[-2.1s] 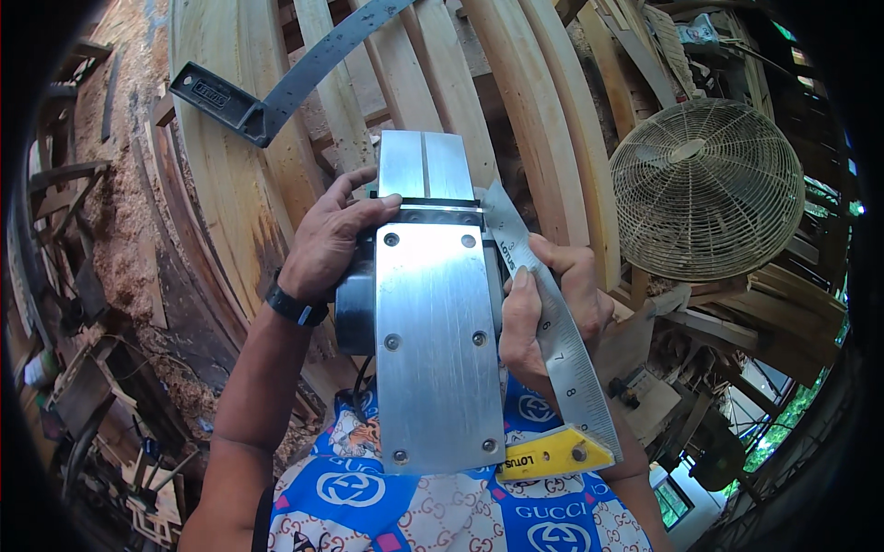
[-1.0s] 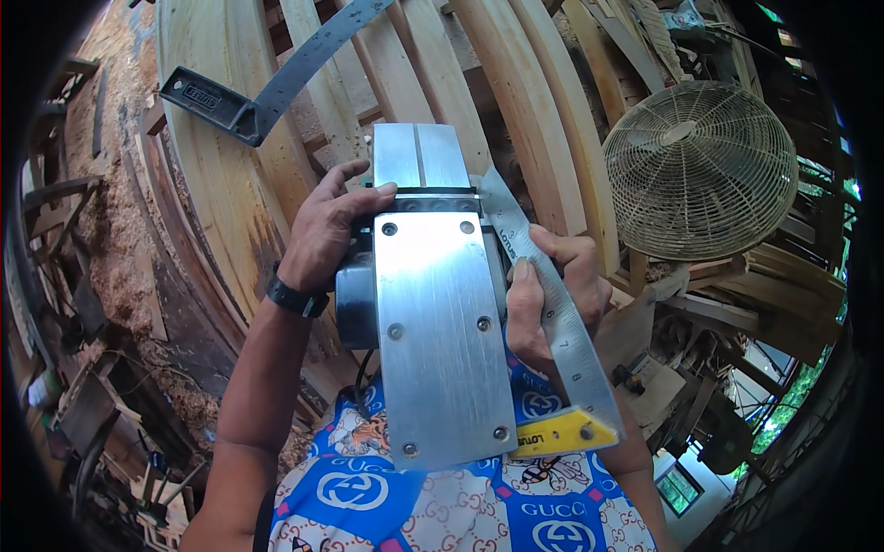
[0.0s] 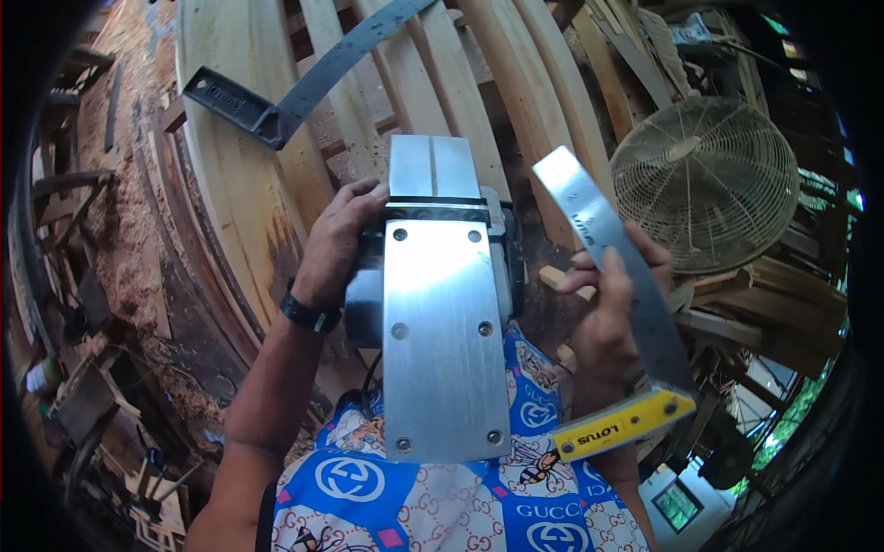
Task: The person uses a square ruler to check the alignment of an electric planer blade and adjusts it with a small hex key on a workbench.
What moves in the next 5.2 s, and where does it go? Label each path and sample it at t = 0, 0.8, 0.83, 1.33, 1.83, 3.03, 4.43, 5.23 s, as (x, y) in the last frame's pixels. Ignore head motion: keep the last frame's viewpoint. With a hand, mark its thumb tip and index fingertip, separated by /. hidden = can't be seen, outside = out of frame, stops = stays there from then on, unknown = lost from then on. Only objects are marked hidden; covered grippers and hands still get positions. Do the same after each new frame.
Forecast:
electric planer with silver sole: (439, 290) (451, 281) (452, 281) (459, 287) (466, 283) (466, 282) (442, 294) (439, 297)
try square with yellow handle: (644, 310) (621, 275) (617, 276) (588, 273) (526, 363) (526, 364) (658, 308) (645, 316)
left hand: (383, 192)/(384, 184) (394, 192)/(370, 178) (395, 191)/(370, 177) (383, 226)/(365, 195) (392, 223)/(377, 190) (390, 220)/(378, 191) (388, 202)/(367, 193) (388, 203)/(361, 187)
right hand: (610, 254)/(616, 227) (533, 222)/(511, 171) (530, 220)/(507, 172) (466, 212)/(456, 197) (439, 261)/(427, 252) (429, 246)/(430, 245) (633, 266)/(624, 235) (613, 277)/(607, 244)

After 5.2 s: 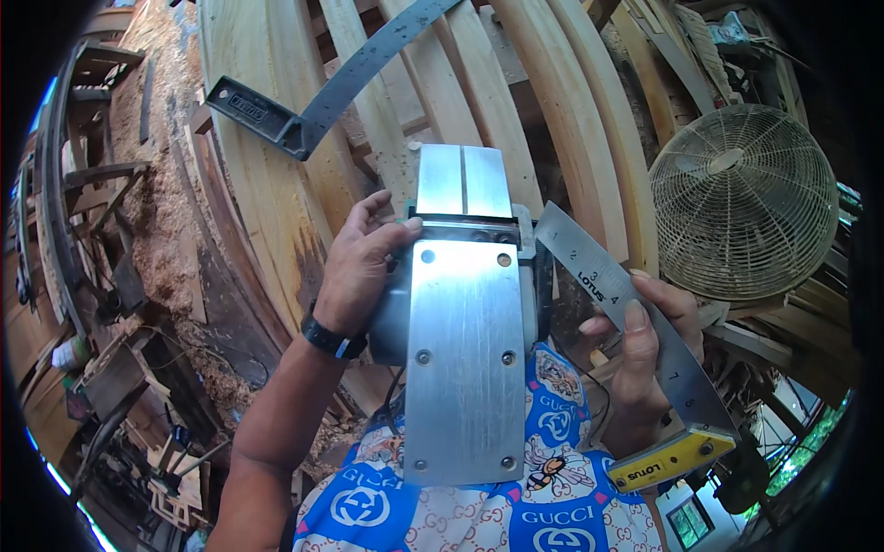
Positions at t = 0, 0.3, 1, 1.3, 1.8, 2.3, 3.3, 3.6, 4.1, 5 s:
electric planer with silver sole: (464, 312) (458, 312) (453, 312) (450, 310) (447, 309) (435, 305) (442, 308) stops
try square with yellow handle: (666, 356) (660, 360) (683, 355) (676, 356) (661, 362) (620, 383) (632, 376) (641, 371) (638, 363) (632, 359)
right hand: (638, 312)/(636, 275) (628, 305)/(628, 269) (663, 304)/(682, 301) (654, 310)/(673, 308) (635, 311)/(647, 291) (584, 326)/(601, 309) (596, 317)/(602, 295) (601, 307)/(609, 292) (598, 305)/(600, 279) (585, 302)/(589, 278)

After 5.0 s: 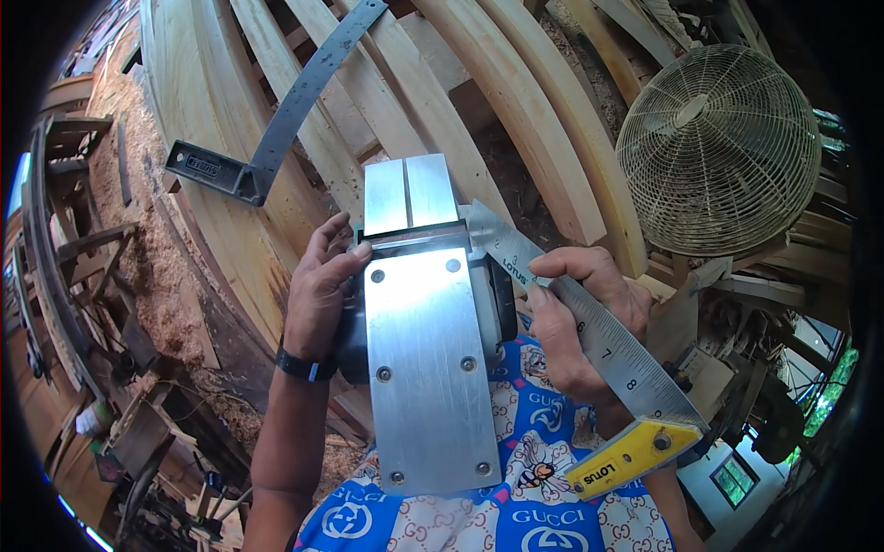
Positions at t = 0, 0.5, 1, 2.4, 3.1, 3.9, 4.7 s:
electric planer with silver sole: (423, 323) (424, 320) (437, 314) (449, 309) (442, 281) (455, 280) (468, 276)
try square with yellow handle: (605, 345) (558, 368) (558, 363) (583, 271) (556, 265) (557, 275) (556, 280)
left hand: (362, 248)/(348, 221) (363, 244)/(351, 221) (370, 237)/(363, 219) (433, 263)/(389, 235) (420, 243)/(338, 219) (422, 228)/(362, 220) (438, 229)/(370, 215)
right hand: (542, 294)/(543, 268) (511, 314)/(519, 287) (557, 364)/(534, 314) (564, 250)/(536, 193) (532, 255)/(508, 198) (535, 262)/(510, 205) (531, 266)/(518, 203)

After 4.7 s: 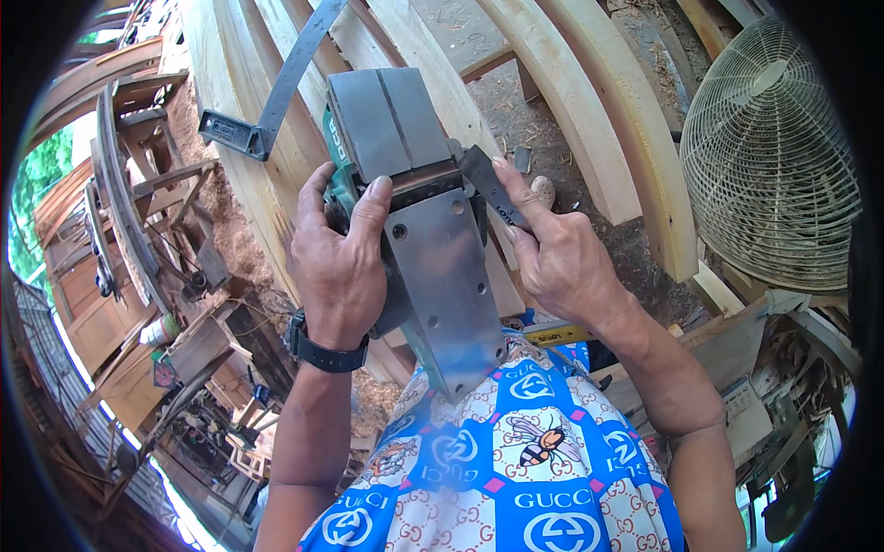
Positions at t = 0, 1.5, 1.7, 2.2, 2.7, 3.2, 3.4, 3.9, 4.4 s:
electric planer with silver sole: (428, 235) (419, 206) (418, 211) (406, 224) (413, 224) (416, 222) (417, 222) stops
try square with yellow handle: (546, 255) (499, 219) (491, 210) (473, 217) (488, 220) (503, 209) (503, 209) (510, 205) (515, 214)
left hand: (381, 184)/(337, 169) (345, 179)/(321, 170) (335, 174)/(320, 169) (322, 169)/(311, 165) (322, 169)/(321, 166) (323, 170)/(321, 162) stops
right hand: (521, 233)/(505, 158) (471, 196)/(446, 126) (466, 189)/(439, 117) (463, 197)/(437, 120) (459, 192)/(442, 123) (475, 183)/(448, 121) (472, 180)/(446, 116) (474, 171)/(443, 113) (467, 182)/(456, 124)

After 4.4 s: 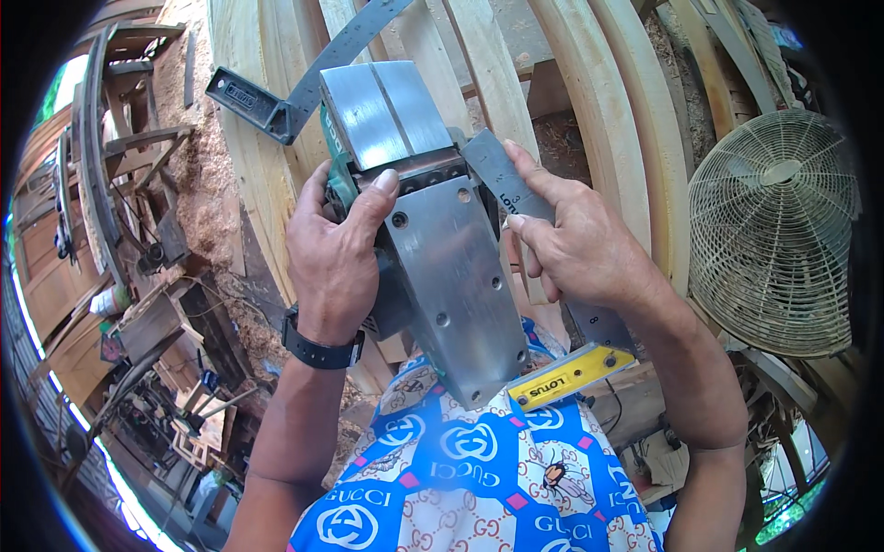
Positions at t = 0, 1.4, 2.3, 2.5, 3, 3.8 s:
electric planer with silver sole: (431, 235) (433, 230) (433, 229) (435, 225) (422, 213) (356, 141)
try square with yellow handle: (564, 262) (564, 267) (569, 258) (604, 264) (628, 325) (578, 414)
left hand: (393, 174)/(371, 160) (391, 174)/(371, 163) (311, 162)/(364, 157) (379, 189)/(343, 163) (405, 294)/(325, 232) unknown
right hand: (527, 223)/(517, 157) (519, 225)/(520, 164) (536, 217)/(530, 154) (586, 215)/(591, 155) (632, 321)/(624, 278) (608, 410)/(603, 406)

